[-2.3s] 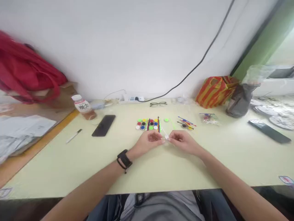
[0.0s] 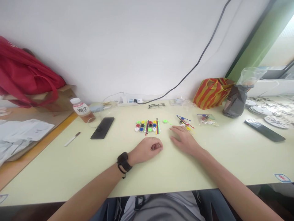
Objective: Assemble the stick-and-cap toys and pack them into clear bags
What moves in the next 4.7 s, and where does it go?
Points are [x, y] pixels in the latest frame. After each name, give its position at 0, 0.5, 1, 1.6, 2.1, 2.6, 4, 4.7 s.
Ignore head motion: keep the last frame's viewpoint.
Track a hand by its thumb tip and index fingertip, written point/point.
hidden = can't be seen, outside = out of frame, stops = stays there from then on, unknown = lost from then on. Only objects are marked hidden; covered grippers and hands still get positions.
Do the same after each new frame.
green arrow stick: hidden [174, 134] [174, 134] [165, 140] [168, 138] hidden hidden hidden
left hand: [162, 149]/[162, 151] [162, 149]/[162, 151] [162, 149]/[162, 150] [162, 144]/[164, 139] [159, 140]/[159, 143] [157, 136]/[157, 136] [161, 147]/[157, 148] [161, 148]/[159, 149]
right hand: [173, 138]/[169, 131] [173, 137]/[170, 130] [177, 135]/[172, 135] [172, 141]/[172, 144] [171, 138]/[171, 139] [178, 130]/[174, 128] [176, 131]/[183, 137] [177, 131]/[184, 138]

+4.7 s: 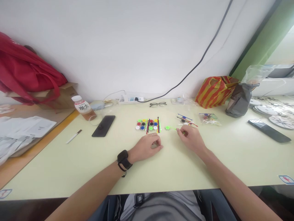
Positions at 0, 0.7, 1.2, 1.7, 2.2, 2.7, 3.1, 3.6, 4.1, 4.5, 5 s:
white stick-and-cap toy: [186, 124] [186, 124] [186, 124] [186, 124] [186, 124] [186, 124] [186, 124] [180, 133] [174, 141] [170, 148] [170, 153]
green cap: [167, 128] [161, 144] [164, 144] [163, 145] [163, 144] [162, 146] [159, 143] [159, 148] [160, 151] [163, 152] [159, 155]
green arrow stick: hidden [167, 145] [160, 145] [160, 146] [165, 144] [163, 146] [159, 144] [159, 146] [158, 149] [161, 150] [159, 155]
blue stick-and-cap toy: [184, 117] [184, 117] [184, 117] [184, 117] [184, 117] [184, 117] [184, 117] [173, 128] [160, 141] [160, 145] [158, 148]
red stick-and-cap toy: [190, 123] [190, 123] [190, 123] [190, 123] [190, 123] [190, 123] [190, 123] [183, 130] [176, 137] [170, 142] [170, 148]
yellow stick-and-cap toy: [190, 128] [190, 128] [190, 128] [190, 128] [190, 128] [190, 128] [190, 128] [185, 135] [180, 142] [176, 148] [176, 151]
black stick-and-cap toy: [183, 120] [183, 120] [183, 120] [183, 120] [183, 120] [183, 120] [183, 120] [175, 132] [166, 146] [166, 145] [164, 152]
left hand: [162, 147]/[160, 148] [163, 148]/[162, 144] [166, 149]/[165, 145] [168, 151]/[166, 145] [167, 149]/[165, 145] [166, 150]/[162, 149] [163, 147]/[166, 144] [164, 152]/[163, 148] [167, 164]/[168, 137] [168, 157]/[171, 139] [169, 164]/[169, 147]
right hand: [178, 130]/[185, 137] [172, 146]/[184, 149] [171, 156]/[174, 157] [167, 149]/[171, 153] [170, 145]/[170, 151] [167, 149]/[170, 153] [172, 135]/[172, 134] [181, 125]/[177, 119] [169, 152]/[162, 144] [168, 154]/[167, 140] [169, 159]/[168, 146]

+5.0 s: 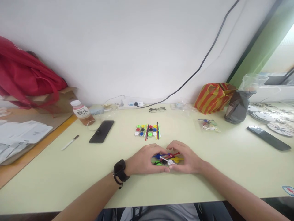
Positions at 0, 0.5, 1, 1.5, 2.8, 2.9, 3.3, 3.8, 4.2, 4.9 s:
clear plastic bag: [186, 114] [186, 117] [171, 122] [160, 132] [165, 135] [163, 134] [163, 135] [163, 135] [160, 138] [158, 140]
left hand: [169, 174]/[169, 155] [162, 153]/[163, 150] [154, 130]/[148, 115] [147, 128]/[150, 128] [156, 136]/[153, 139] [155, 134]/[153, 135] [155, 136]/[155, 135] [149, 129]/[154, 126] [149, 130]/[159, 128] [149, 130]/[160, 128]
right hand: [170, 168]/[168, 153] [181, 126]/[181, 126] [180, 121]/[178, 115] [167, 136]/[167, 134] [175, 122]/[175, 118] [174, 123]/[176, 118] [168, 127]/[171, 130] [172, 126]/[169, 128] [177, 141]/[161, 135] [182, 145]/[156, 134]

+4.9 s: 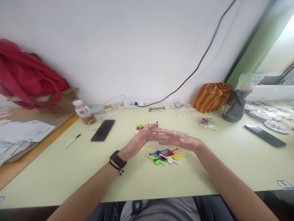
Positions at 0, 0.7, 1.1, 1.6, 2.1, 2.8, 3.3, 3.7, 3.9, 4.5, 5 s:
blue stick-and-cap toy: [158, 152] [158, 152] [158, 152] [158, 152] [158, 152] [158, 145] [157, 145] [178, 122] [174, 119] [167, 129] [161, 135]
clear plastic bag: [157, 135] [153, 132] [153, 133] [152, 133] [148, 128] [149, 126] [149, 126] [152, 129] [157, 132] [158, 134] [160, 134]
left hand: [148, 127]/[159, 125] [150, 132]/[146, 117] [163, 153]/[164, 129] [161, 144]/[165, 127] [150, 132]/[143, 115] [150, 134]/[143, 116] [151, 133]/[145, 117] [154, 139]/[149, 120] [158, 144]/[154, 124] [159, 145]/[160, 129] [153, 137]/[162, 132]
right hand: [179, 139]/[155, 131] [178, 128]/[160, 128] [176, 125]/[154, 132] [179, 125]/[155, 132] [168, 125]/[167, 129] [168, 146]/[162, 146] [164, 148]/[159, 147] [182, 119]/[181, 116] [180, 117]/[180, 114] [173, 124]/[174, 124] [173, 122]/[171, 125]

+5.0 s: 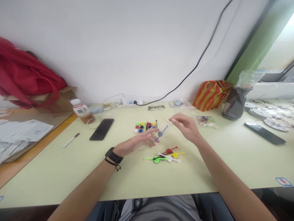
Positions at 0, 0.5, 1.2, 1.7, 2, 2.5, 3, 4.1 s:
blue stick-and-cap toy: [160, 134] [150, 135] [145, 139] [152, 131] [152, 131] [153, 130] [153, 128] [164, 133]
red stick-and-cap toy: [169, 151] [169, 152] [169, 136] [176, 115] [172, 122] [170, 123] [169, 128] [171, 131]
clear plastic bag: [159, 133] [146, 132] [149, 131] [158, 135] [158, 137] [158, 137] [158, 136] [162, 132]
left hand: [152, 135]/[161, 131] [140, 118]/[154, 125] [145, 121]/[152, 129] [153, 133]/[155, 128] [153, 134]/[156, 130] [153, 134]/[155, 127] [152, 131]/[154, 126] [158, 139]/[157, 129]
right hand: [172, 120]/[170, 123] [166, 153]/[163, 151] [169, 132]/[169, 130] [183, 114]/[184, 113] [177, 119]/[177, 116] [177, 122]/[177, 120] [175, 124]/[174, 123] [176, 119]/[170, 121]

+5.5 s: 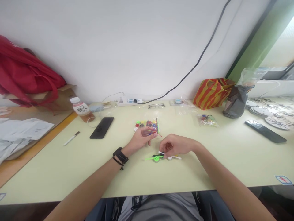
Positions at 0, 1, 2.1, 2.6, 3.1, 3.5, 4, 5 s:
white stick-and-cap toy: [170, 158] [170, 126] [152, 123] [148, 126] [149, 128] [150, 130] stops
left hand: [159, 135]/[156, 132] [161, 141]/[160, 136] [160, 140]/[159, 135] [159, 137]/[158, 135] [158, 135]/[156, 133] [158, 135]/[157, 132] [159, 136]/[157, 133] [157, 133]/[154, 131]
right hand: [163, 160]/[161, 157] [170, 119]/[168, 115] [154, 118]/[154, 119] [154, 119]/[151, 122] [152, 119]/[163, 126] [156, 126]/[153, 126] [157, 128]/[155, 129] [145, 119]/[161, 125]

